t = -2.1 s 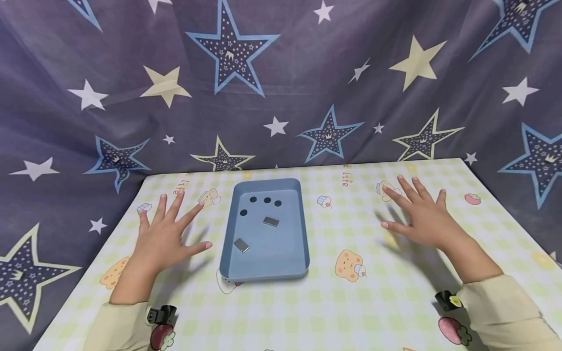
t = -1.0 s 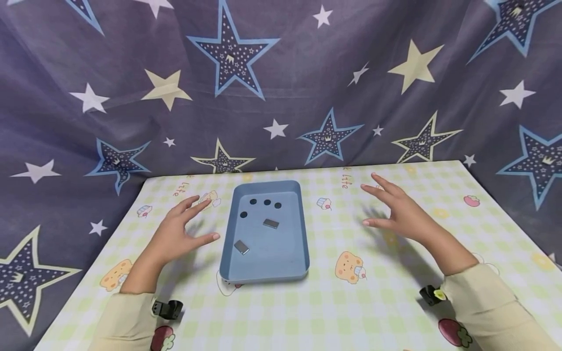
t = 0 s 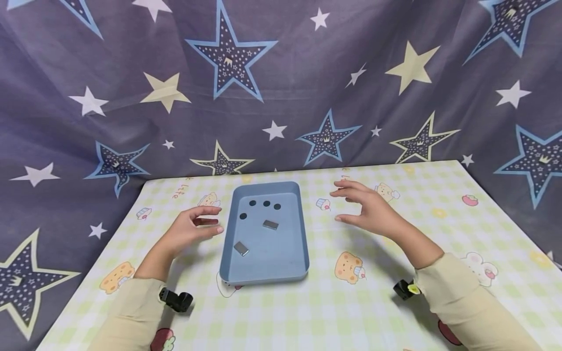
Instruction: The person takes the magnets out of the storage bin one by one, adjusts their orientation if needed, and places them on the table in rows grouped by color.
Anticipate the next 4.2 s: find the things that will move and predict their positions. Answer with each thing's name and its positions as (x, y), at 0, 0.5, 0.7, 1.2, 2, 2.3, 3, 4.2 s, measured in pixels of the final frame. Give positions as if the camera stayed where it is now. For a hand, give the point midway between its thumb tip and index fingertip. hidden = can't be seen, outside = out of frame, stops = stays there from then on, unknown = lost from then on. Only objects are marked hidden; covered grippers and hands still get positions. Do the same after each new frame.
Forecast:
right hand: (327, 207) (313, 207) (308, 207) (298, 205) (283, 209) (279, 211) (268, 212) (262, 223)

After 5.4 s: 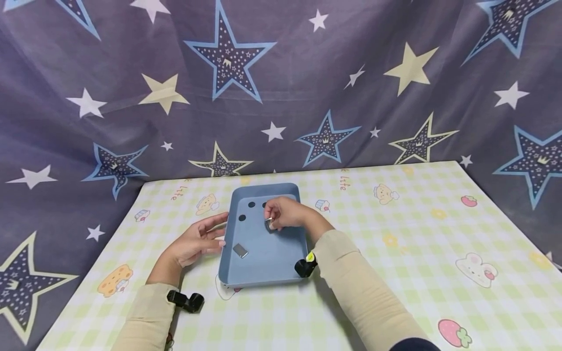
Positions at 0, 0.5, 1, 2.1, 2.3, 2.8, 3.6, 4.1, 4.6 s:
rectangular silver magnet: (270, 226) (273, 216) (282, 212) (308, 209) (313, 208) (328, 208) (339, 208) stops
right hand: (264, 224) (265, 214) (274, 210) (300, 205) (304, 205) (319, 204) (330, 205) stops

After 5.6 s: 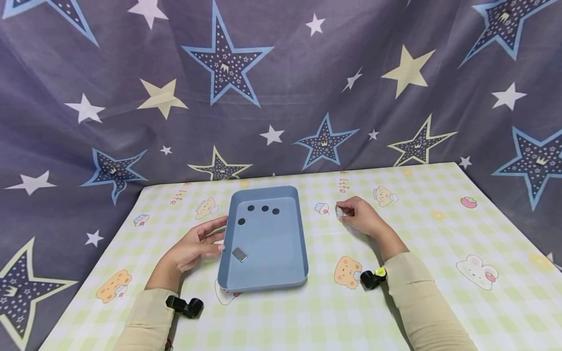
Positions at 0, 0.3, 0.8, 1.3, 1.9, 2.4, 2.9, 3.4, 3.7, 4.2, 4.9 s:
right hand: (331, 210) (331, 210) (330, 209) (331, 202) (323, 195) (305, 191) (287, 194) (271, 195) (265, 198) (267, 207) (264, 214)

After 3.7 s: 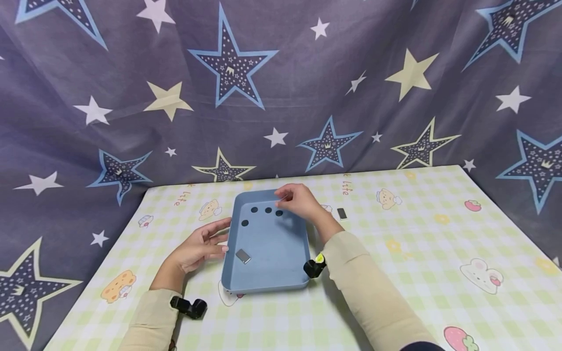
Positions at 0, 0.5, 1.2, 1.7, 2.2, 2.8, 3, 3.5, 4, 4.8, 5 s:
round black magnet: (279, 213) (278, 213) (274, 215) (268, 223) (267, 223) (264, 221) (263, 219) (270, 214) (278, 211) (294, 213) (300, 215)
right hand: (269, 199) (270, 208) (268, 215) (262, 222) (262, 223) (258, 221) (257, 219) (264, 215) (272, 211) (288, 214) (293, 215)

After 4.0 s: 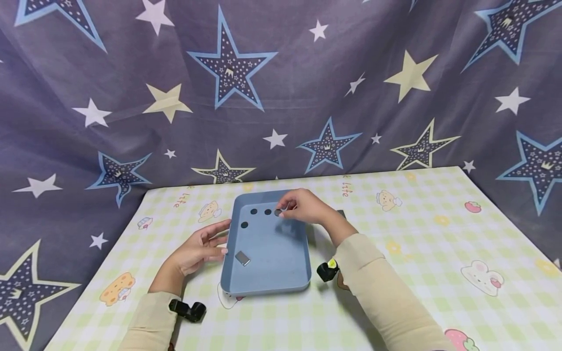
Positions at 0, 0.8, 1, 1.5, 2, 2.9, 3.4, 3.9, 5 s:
round black magnet: (278, 213) (293, 215) (299, 217) (313, 222) (328, 227) (344, 235) (348, 240) stops
right hand: (271, 213) (287, 215) (293, 217) (307, 222) (321, 227) (337, 237) (342, 240) (342, 241) (313, 222)

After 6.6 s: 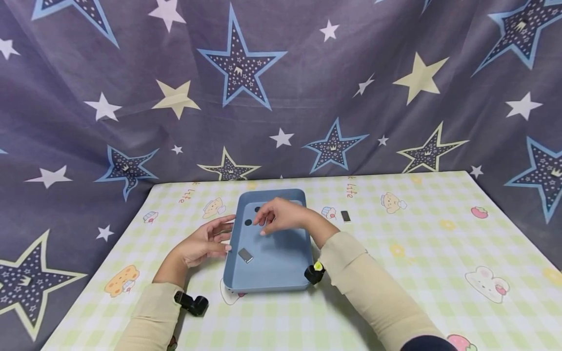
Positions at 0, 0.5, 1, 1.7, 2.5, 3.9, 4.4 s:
rectangular silver magnet: (246, 255) (246, 255) (245, 255) (250, 248) (262, 244) (291, 229) (303, 228)
right hand: (252, 228) (242, 245) (240, 253) (246, 247) (256, 240) (284, 225) (294, 224)

